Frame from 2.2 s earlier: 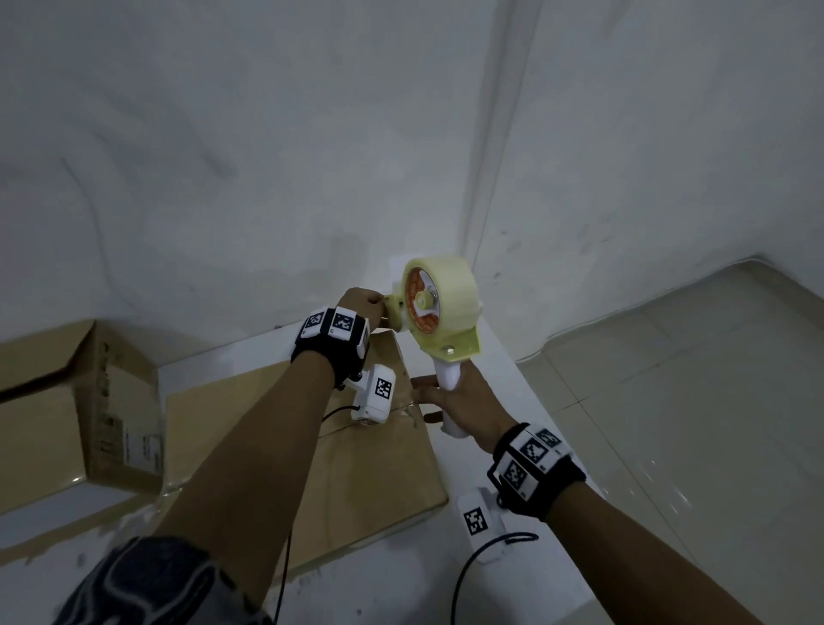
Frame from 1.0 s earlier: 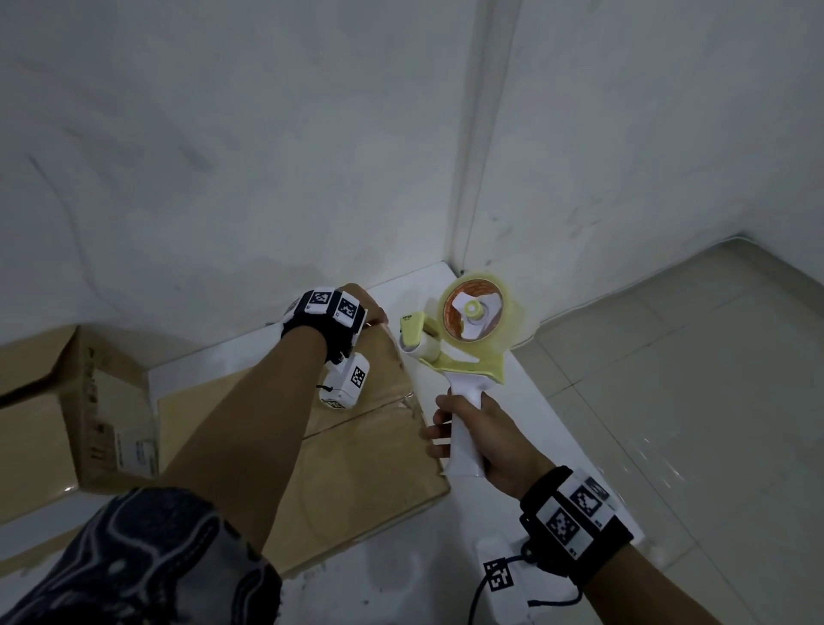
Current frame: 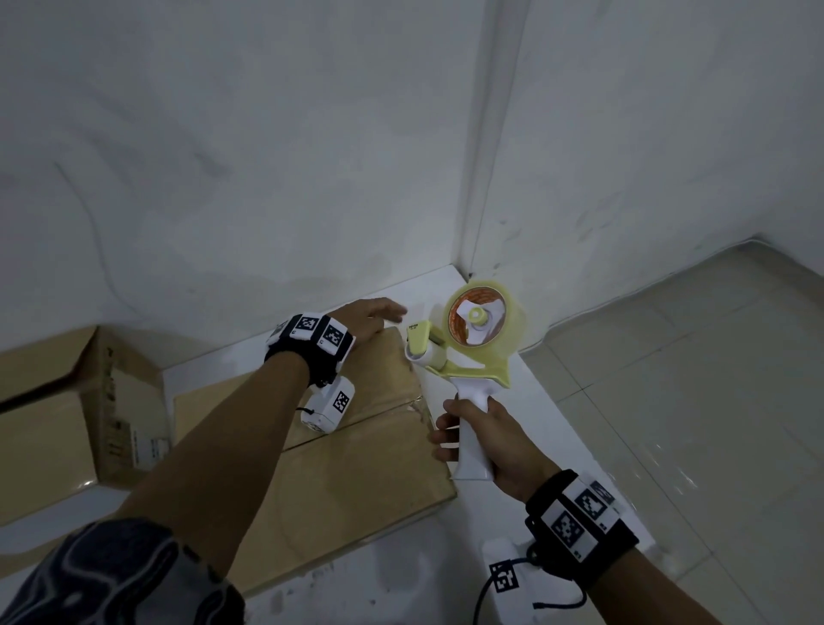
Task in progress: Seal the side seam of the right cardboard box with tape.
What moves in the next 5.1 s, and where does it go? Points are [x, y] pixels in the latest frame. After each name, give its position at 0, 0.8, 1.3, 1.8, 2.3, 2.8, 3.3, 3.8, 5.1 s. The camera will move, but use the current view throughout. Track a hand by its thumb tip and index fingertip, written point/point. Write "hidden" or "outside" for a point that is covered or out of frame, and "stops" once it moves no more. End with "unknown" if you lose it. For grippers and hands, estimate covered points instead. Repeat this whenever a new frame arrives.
yellow tape dispenser with white handle: [470, 357] [470, 326] [477, 325] [484, 335] [506, 356] [536, 401] [541, 410] [604, 483] [611, 519]
taped cardboard box: [322, 448] [340, 455] [362, 465] [367, 471] [367, 472] [356, 474] stops
left hand: [376, 324]/[403, 320] [380, 327]/[365, 341] [381, 331]/[375, 320] [395, 335]/[403, 321] [404, 339]/[402, 324] [401, 339]/[405, 322] [420, 378]/[429, 345] [418, 378]/[428, 346] [472, 445]/[473, 398]
right hand: [444, 405]/[447, 408] [458, 367]/[451, 371] [468, 371]/[464, 374] [476, 385]/[476, 387] [499, 409]/[501, 413] [517, 456]/[524, 461] [519, 465]/[529, 473] [577, 549]/[592, 556] [597, 589]/[618, 610]

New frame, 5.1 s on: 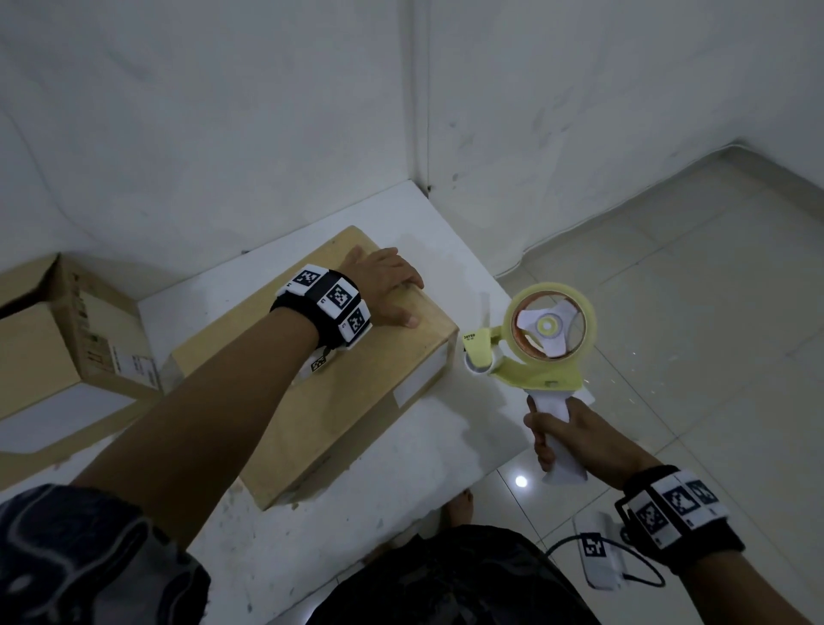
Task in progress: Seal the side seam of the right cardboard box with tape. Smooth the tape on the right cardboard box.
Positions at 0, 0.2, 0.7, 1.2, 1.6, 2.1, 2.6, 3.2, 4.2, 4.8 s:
yellow tape dispenser with white handle: [538, 365] [532, 361] [528, 348] [584, 386] [574, 342] [578, 335] [563, 323] [485, 261] [69, 372] [43, 386]
taped cardboard box: [324, 367] [324, 367] [324, 367] [324, 367] [324, 367] [324, 367] [324, 367] [329, 356] [323, 350] [350, 327]
left hand: [417, 321]/[420, 284] [417, 320]/[420, 285] [417, 320]/[419, 285] [424, 334]/[443, 299] [461, 326]/[462, 334] [461, 325]/[450, 329] [419, 293]/[421, 270] [302, 317]/[289, 291] [116, 394]/[147, 386] [94, 408]/[116, 412]
right hand: [526, 421]/[541, 433] [527, 415]/[546, 437] [535, 404]/[559, 422] [567, 437]/[577, 449] [546, 392]/[553, 396] [547, 382]/[554, 386] [537, 372]/[539, 374] [455, 318]/[455, 329] [291, 461]/[244, 377] [325, 414]/[321, 347]

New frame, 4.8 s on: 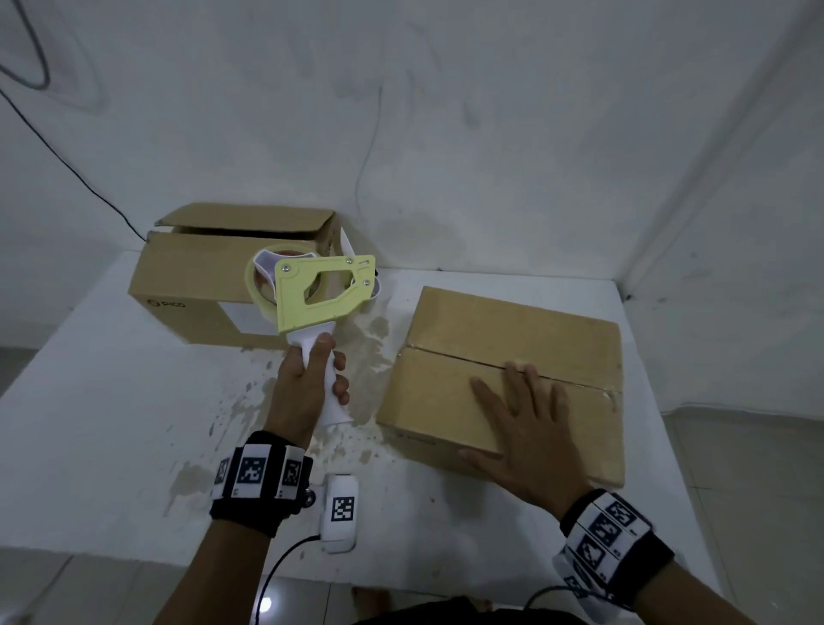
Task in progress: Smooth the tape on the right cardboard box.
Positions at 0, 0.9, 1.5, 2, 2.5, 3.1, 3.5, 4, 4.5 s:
yellow tape dispenser with white handle: [313, 305] [325, 291] [339, 296] [352, 292] [348, 303] [350, 313] [350, 319] [339, 320] [345, 329]
left hand: [327, 337]/[337, 349] [334, 327]/[337, 334] [343, 327]/[339, 361] [358, 320]/[355, 346] [356, 331]/[357, 354] [359, 340]/[361, 363] [357, 346]/[361, 369] [349, 346]/[352, 369] [355, 357]/[360, 381]
right hand: [463, 447]/[482, 387] [398, 290]/[399, 298] [414, 273]/[422, 283] [422, 282]/[436, 289] [428, 288]/[441, 289] [430, 295]/[443, 300] [435, 290]/[419, 289] [452, 312]/[429, 294] [419, 373]/[419, 311]

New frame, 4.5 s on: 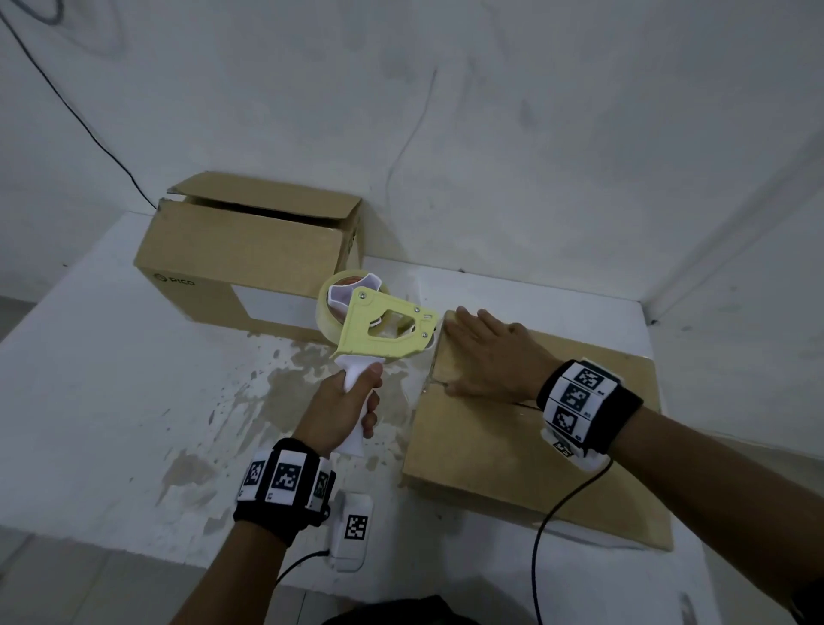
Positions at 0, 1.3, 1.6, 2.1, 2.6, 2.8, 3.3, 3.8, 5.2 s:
yellow tape dispenser with white handle: [371, 334] [366, 344] [359, 332] [341, 377] [331, 391] [329, 396] [323, 413] [303, 497] [316, 518]
taped cardboard box: [538, 425] [521, 421] [518, 397] [518, 395] [520, 398] stops
left hand: [380, 365]/[382, 391] [376, 375]/[381, 395] [372, 365]/[376, 382] [358, 414]/[360, 431] [342, 430]/[344, 447] [339, 434]/[343, 453] [340, 452]/[343, 473] [323, 542]/[329, 569] [343, 569]/[345, 594]
right hand: [444, 388]/[448, 320] [401, 474]/[436, 370] [408, 450]/[434, 351] [408, 444]/[432, 347] [409, 442]/[440, 364] [411, 452]/[434, 400] [411, 446]/[435, 381] [412, 445]/[434, 381] [407, 441]/[391, 407]

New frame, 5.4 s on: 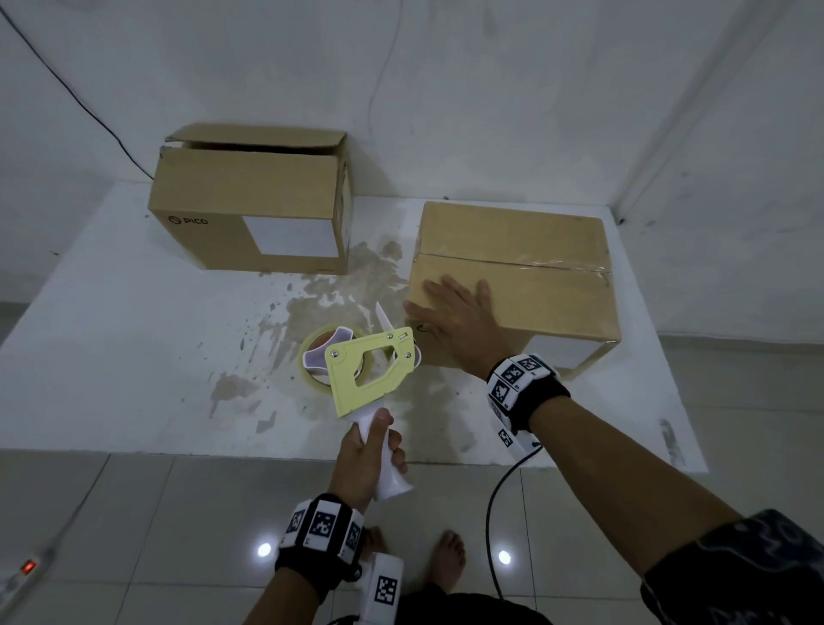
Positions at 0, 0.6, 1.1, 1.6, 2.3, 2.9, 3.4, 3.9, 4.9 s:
yellow tape dispenser with white handle: [358, 379] [360, 362] [357, 358] [327, 388] [293, 353] [300, 335] [306, 335] [311, 328] [362, 280]
taped cardboard box: [512, 285] [512, 285] [512, 285] [512, 285] [512, 285] [512, 285] [512, 285] [522, 278] [505, 239]
left hand: [385, 413]/[394, 428] [373, 395]/[378, 414] [360, 394]/[352, 419] [331, 428]/[333, 453] [297, 385]/[307, 407] [306, 364]/[317, 382] [316, 366]/[324, 388] [322, 360]/[331, 379] [391, 315]/[396, 324]
right hand: [424, 327]/[410, 308] [424, 325]/[413, 310] [424, 321]/[411, 312] [417, 329]/[411, 310] [416, 332]/[410, 282] [429, 342]/[422, 286] [429, 326]/[424, 279] [479, 334]/[481, 278] [506, 267]/[534, 237]

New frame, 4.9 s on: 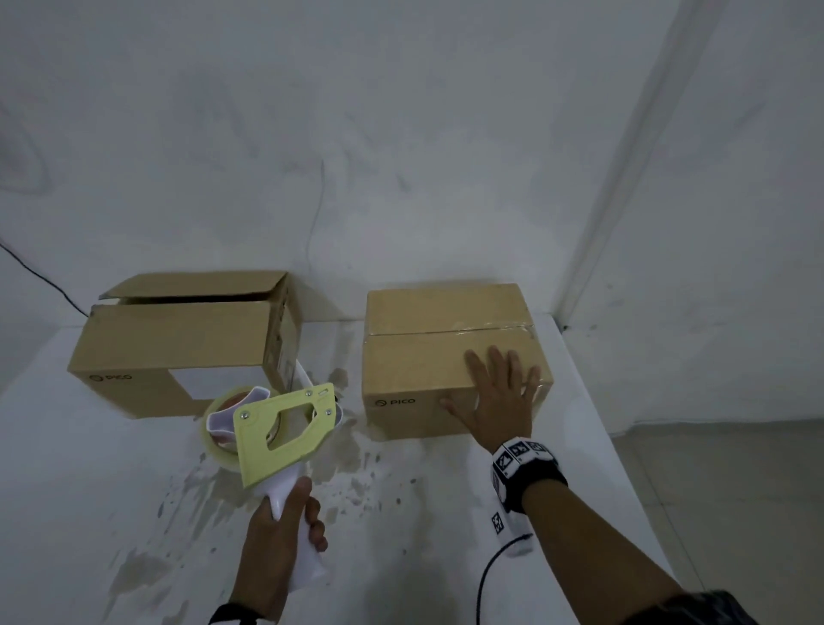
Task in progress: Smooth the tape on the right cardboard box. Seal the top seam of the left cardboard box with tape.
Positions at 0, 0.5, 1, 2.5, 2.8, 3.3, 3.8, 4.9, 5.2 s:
yellow tape dispenser with white handle: [274, 443] [265, 450] [255, 421] [302, 316] [304, 362] [274, 358] [191, 303] [199, 312] [184, 312]
taped cardboard box: [451, 357] [452, 345] [454, 331] stops
cardboard box with loose flaps: [189, 344] [189, 344] [189, 344] [181, 351] [164, 391] [110, 410] [84, 410] stops
left hand: [309, 479]/[311, 493] [299, 486]/[300, 519] [300, 479]/[302, 466] [101, 350]/[106, 357] [72, 399]/[90, 397] [30, 382]/[25, 365] [79, 297]/[138, 324] [85, 332]/[119, 332] [102, 344]/[124, 332]

